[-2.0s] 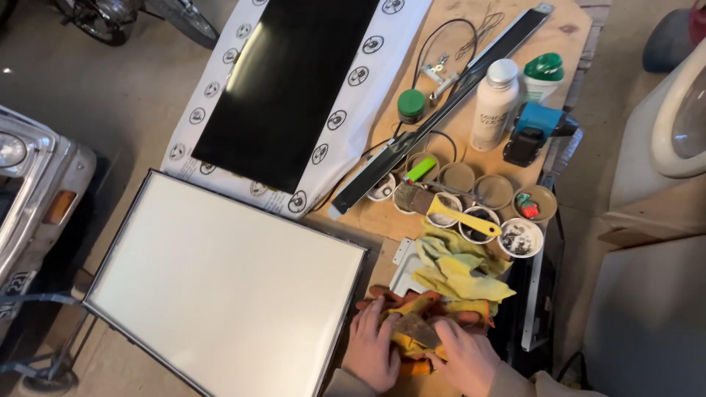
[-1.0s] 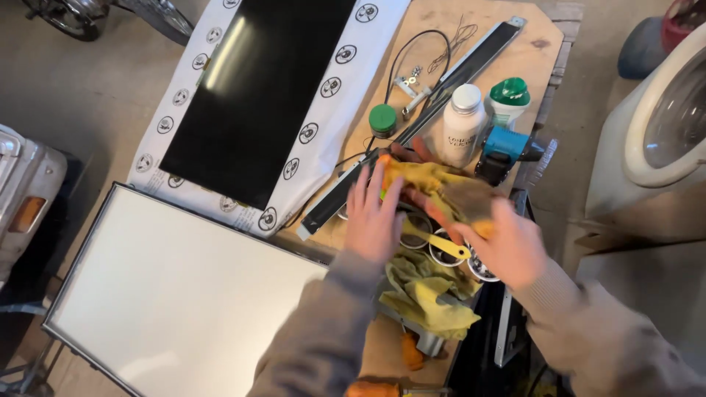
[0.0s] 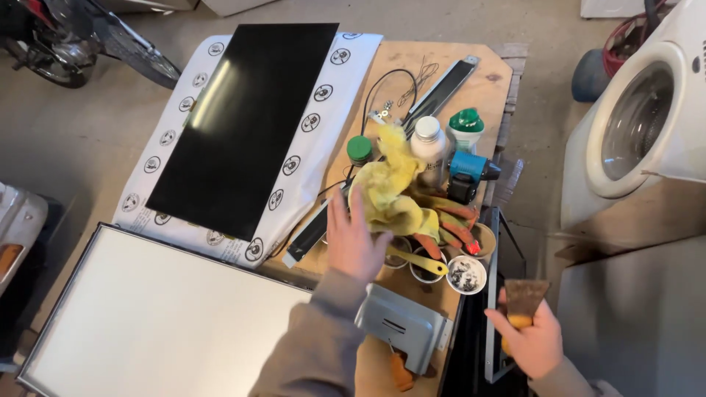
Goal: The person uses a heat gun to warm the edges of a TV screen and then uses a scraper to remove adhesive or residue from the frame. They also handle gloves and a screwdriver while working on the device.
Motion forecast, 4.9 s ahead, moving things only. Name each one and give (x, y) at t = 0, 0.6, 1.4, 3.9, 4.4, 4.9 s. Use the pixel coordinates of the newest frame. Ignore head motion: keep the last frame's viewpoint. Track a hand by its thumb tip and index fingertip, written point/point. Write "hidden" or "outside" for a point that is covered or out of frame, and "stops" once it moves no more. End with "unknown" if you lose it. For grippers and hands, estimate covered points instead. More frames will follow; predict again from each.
wooden-handled metal scraper: (520, 313) (504, 286) (512, 299) (503, 135) (552, 206) (488, 333)
grey TV stand base plate: (402, 326) (402, 326) (406, 341) (462, 105) (441, 120) (441, 120)
stubby orange screwdriver: (400, 371) (400, 371) (400, 371) (369, 334) (320, 260) (322, 237)
left hand: (389, 238)/(351, 190) (386, 260)/(342, 239) (387, 310)/(349, 268) (395, 343)/(380, 320) (349, 259)/(325, 248) (356, 387)/(346, 340)
right hand: (490, 317)/(504, 297) (475, 291)/(494, 271) (482, 304)/(497, 289) (479, 141)/(501, 138) (529, 201)/(543, 195) (464, 335)/(476, 326)

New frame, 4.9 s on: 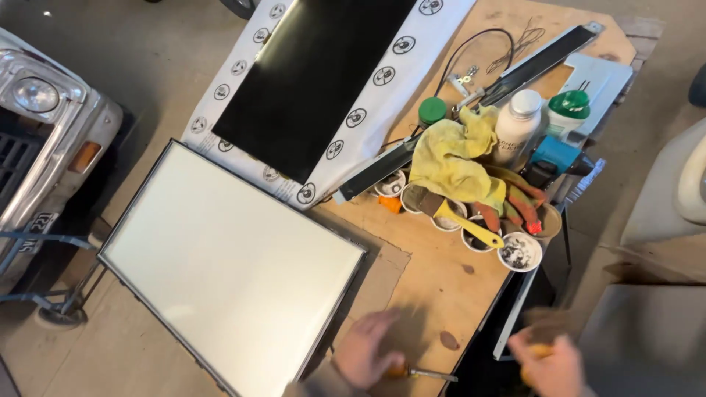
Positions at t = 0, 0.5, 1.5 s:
wooden-handled metal scraper: (541, 344) (463, 381) (452, 272)
long orange-handled screwdriver: (402, 371) (399, 374) (406, 251)
left hand: (400, 361)/(397, 315) (384, 395)/(370, 356) outside/(388, 384)
right hand: (513, 339)/(527, 334) (455, 388)/(459, 366) (449, 284)/(462, 277)

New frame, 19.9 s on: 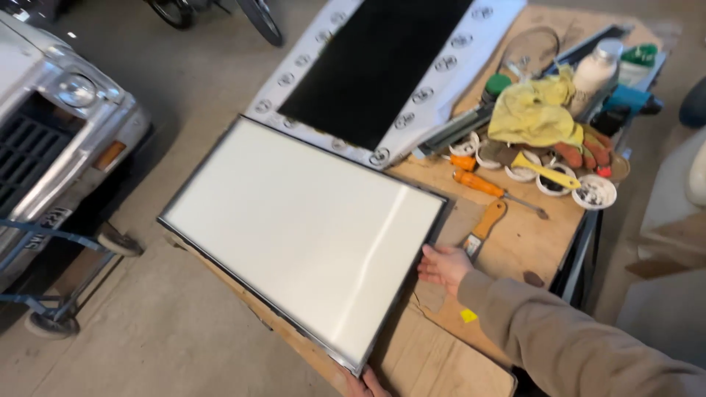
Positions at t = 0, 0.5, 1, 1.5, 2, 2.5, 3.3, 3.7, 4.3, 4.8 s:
white TV backlight panel with black frame: (306, 229) (298, 234) (297, 233) (300, 238) (309, 230) (318, 229) (321, 226) (325, 229) (324, 218) (323, 215)
right hand: (423, 247)/(421, 250) (410, 259)/(416, 257) (410, 255)/(420, 248) (409, 260)/(418, 253) (414, 253)/(420, 246) (418, 253)/(424, 251) (418, 251)/(418, 256) (428, 256)/(429, 261) (449, 199)/(446, 204) (426, 188)/(426, 192)

